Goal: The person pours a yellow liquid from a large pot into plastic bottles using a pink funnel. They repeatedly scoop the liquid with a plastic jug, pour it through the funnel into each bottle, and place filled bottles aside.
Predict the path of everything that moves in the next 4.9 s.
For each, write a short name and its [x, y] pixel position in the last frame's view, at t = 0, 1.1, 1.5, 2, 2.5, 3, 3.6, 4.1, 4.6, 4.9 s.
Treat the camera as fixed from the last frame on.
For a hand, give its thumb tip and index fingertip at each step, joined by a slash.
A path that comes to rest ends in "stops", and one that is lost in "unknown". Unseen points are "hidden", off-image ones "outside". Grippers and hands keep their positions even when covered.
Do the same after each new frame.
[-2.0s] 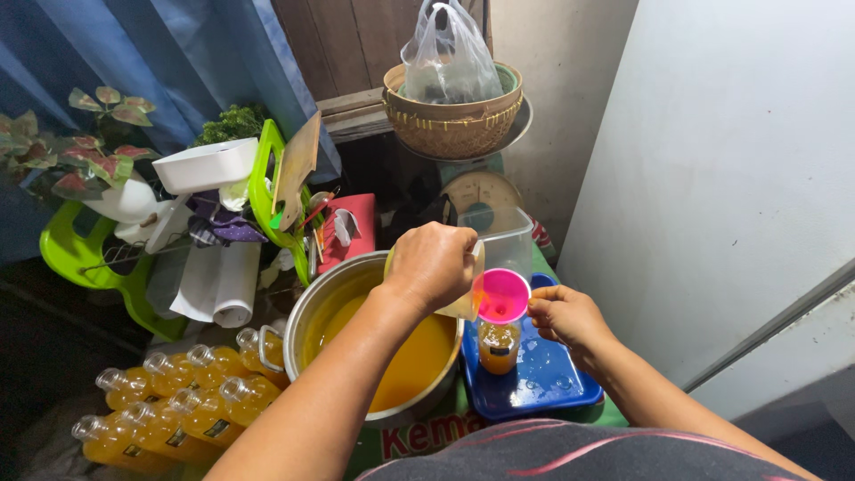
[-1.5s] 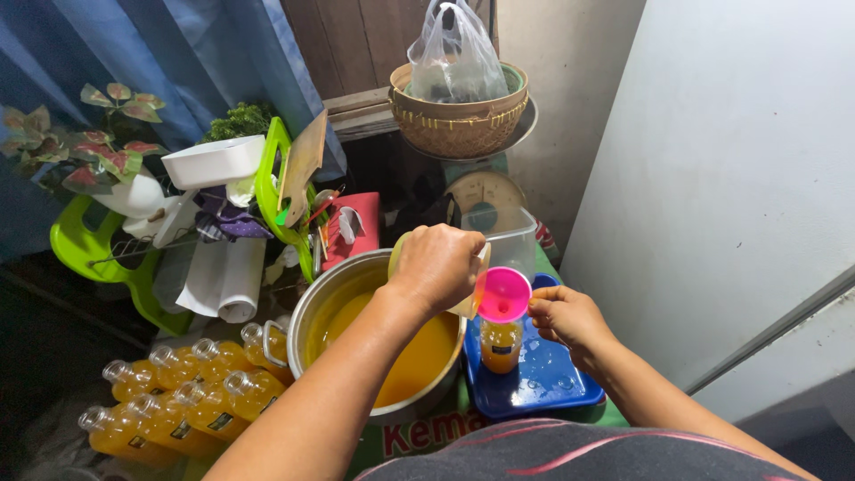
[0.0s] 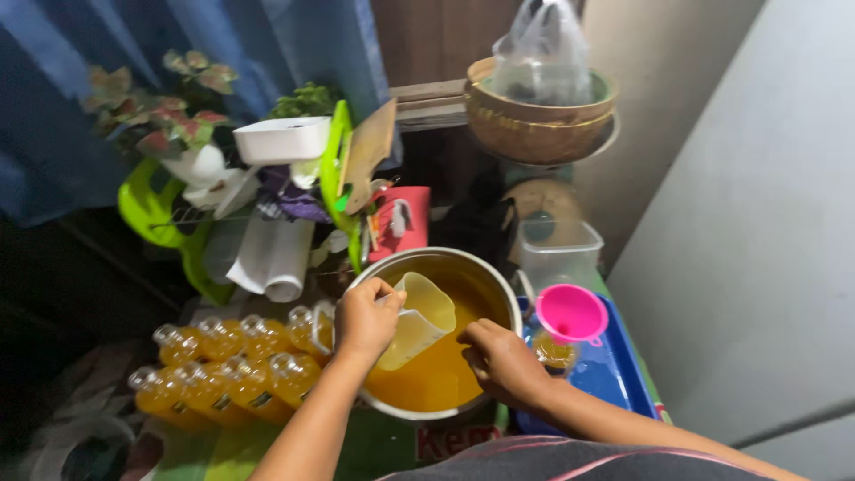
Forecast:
translucent plastic jug: [413, 321] [389, 320] [387, 323] [390, 325] [418, 350] [437, 299] [485, 271] [517, 261] [545, 263] [546, 264]
pink funnel: [570, 315] [570, 315] [570, 315] [570, 315] [570, 315] [570, 315] [586, 308] [591, 305] [598, 303] [598, 303]
left hand: [403, 292]/[392, 300] [406, 343]/[407, 341] [404, 342]/[407, 341] [408, 343]/[410, 342] [410, 333]/[404, 334] [414, 278]/[414, 284] [470, 239]/[465, 243] [521, 223]/[510, 226] [566, 225]/[547, 225] [568, 226]/[551, 224]
right hand: [468, 353]/[463, 342] [451, 349]/[461, 347] [449, 347]/[459, 347] [450, 345]/[460, 345] [452, 345]/[454, 344] [619, 307]/[622, 305] [621, 325]/[620, 324] [631, 325]/[627, 316] stops

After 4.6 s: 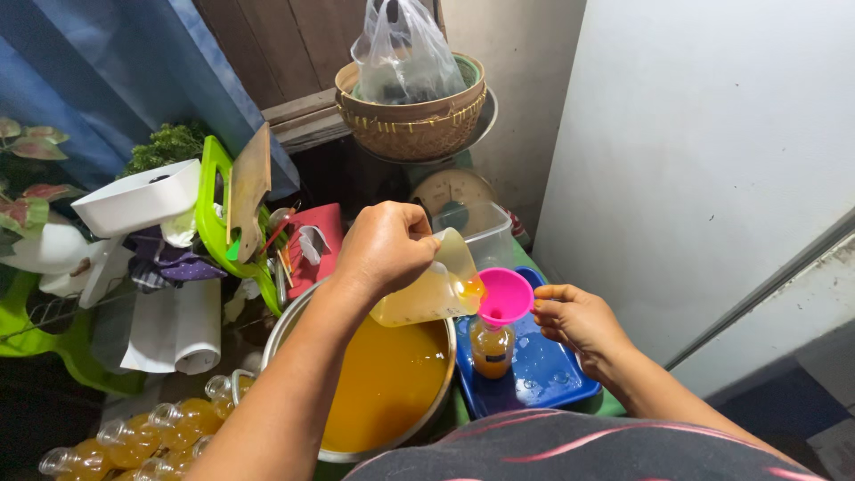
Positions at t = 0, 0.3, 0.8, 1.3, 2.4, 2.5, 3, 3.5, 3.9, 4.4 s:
left hand: [438, 241]/[423, 244] [441, 241]/[427, 242] [441, 241]/[429, 242] [440, 240]/[431, 242] [435, 243]/[432, 244] [435, 243]/[432, 244] [438, 243]/[433, 243] [439, 242]/[438, 242] [440, 242]/[443, 242] [441, 246]/[445, 247]

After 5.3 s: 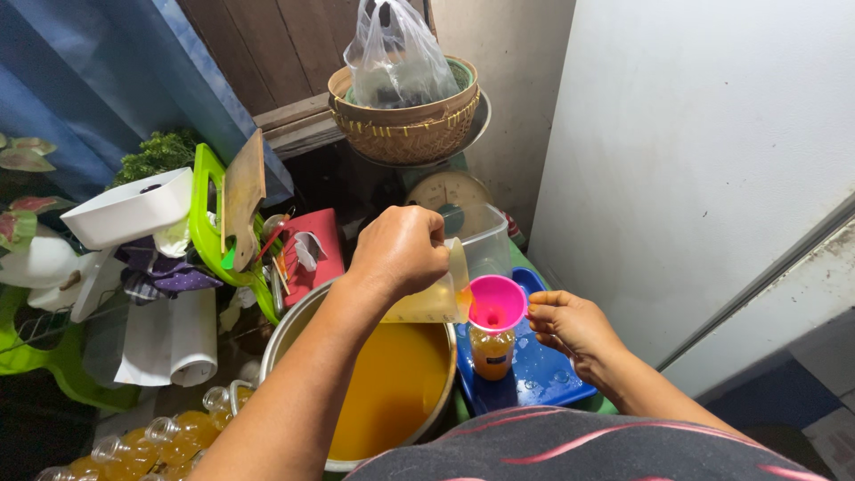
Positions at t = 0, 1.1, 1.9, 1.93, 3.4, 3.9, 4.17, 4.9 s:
translucent plastic jug: [430, 289] [439, 293] [448, 292] [448, 292] [438, 247] [497, 229] [564, 196] [555, 339]
left hand: [438, 249]/[437, 250] [440, 254]/[445, 256] [450, 254]/[456, 255] [452, 255]/[458, 256] [396, 230]/[400, 240] [472, 259]/[470, 256] [461, 349]/[440, 323] [436, 403]/[395, 366]
right hand: [532, 308]/[531, 302] [533, 308]/[532, 303] [533, 308]/[532, 304] [533, 308]/[532, 304] [496, 273]/[491, 269] [477, 288]/[462, 274] [579, 244]/[569, 243] [575, 372]/[568, 372]

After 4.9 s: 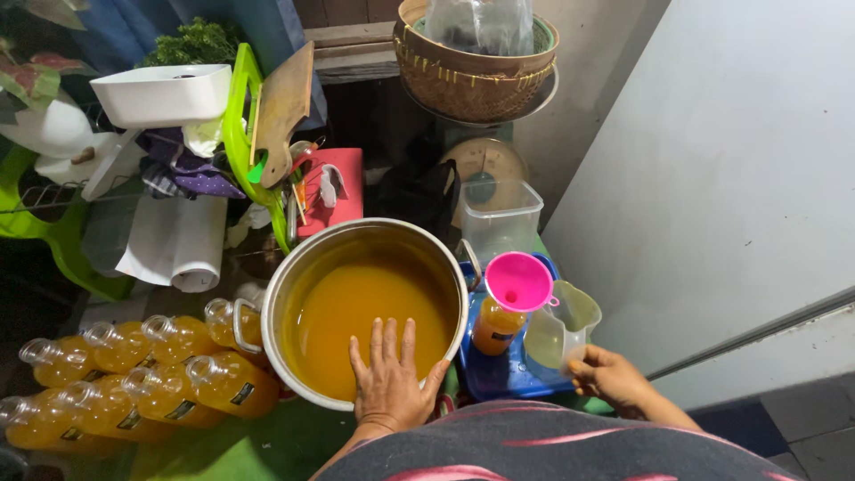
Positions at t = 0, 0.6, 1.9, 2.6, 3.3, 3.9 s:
translucent plastic jug: [561, 327] [546, 338] stops
pink funnel: [518, 282] [518, 282] [573, 308] [540, 347] stops
plastic bottle of yellow drink: [497, 325] [497, 325] [497, 325] [495, 327] [517, 341] [302, 353]
left hand: [444, 361]/[407, 317] [445, 362]/[407, 322] [443, 364]/[408, 323] [443, 368]/[407, 332] [445, 365]/[409, 329] [335, 401]/[247, 312]
right hand: [573, 363]/[565, 361] [574, 271]/[574, 272] [598, 312]/[598, 311] [502, 310]/[512, 278] [519, 323]/[530, 297] [262, 341]/[287, 301]

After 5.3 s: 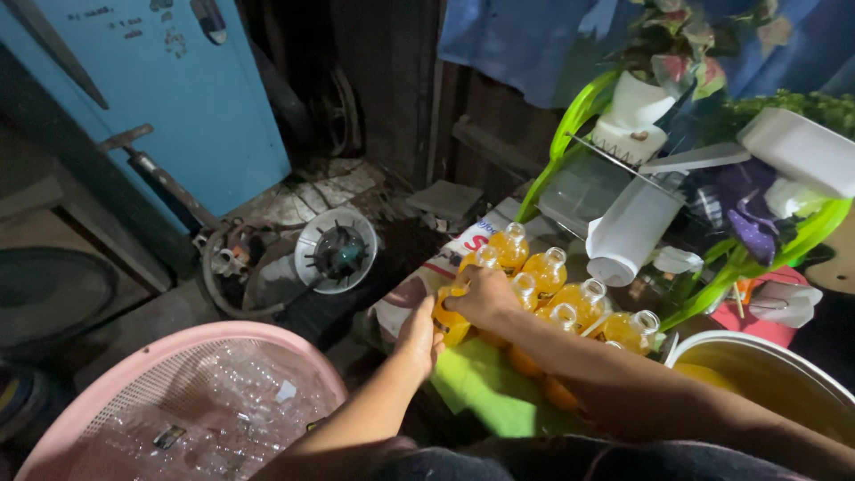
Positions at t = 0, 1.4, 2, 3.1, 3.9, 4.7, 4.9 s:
plastic bottle of yellow drink: [454, 310] [469, 366] stops
left hand: [431, 291]/[443, 303] [507, 334]/[484, 299] [582, 476]/[550, 412] outside outside outside outside
right hand: [445, 305]/[460, 283] [534, 363]/[537, 349] [603, 480]/[616, 423] outside outside outside outside

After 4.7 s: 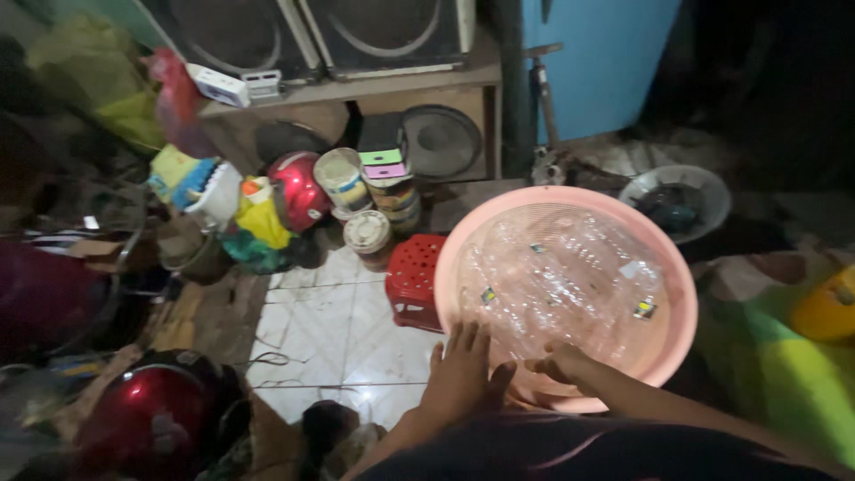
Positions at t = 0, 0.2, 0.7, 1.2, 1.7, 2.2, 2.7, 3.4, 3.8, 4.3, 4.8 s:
empty clear plastic bottle: hidden hidden hidden [608, 388] [654, 369] outside outside outside outside outside outside
left hand: [511, 367]/[481, 323] [496, 360]/[467, 320] [496, 352]/[469, 315] [544, 337]/[510, 324] [683, 380]/[663, 339] outside outside outside outside unknown
right hand: [528, 361]/[543, 354] [524, 351]/[532, 355] [512, 349]/[510, 358] [589, 360]/[590, 375] [612, 455]/[621, 398] outside outside outside outside outside unknown

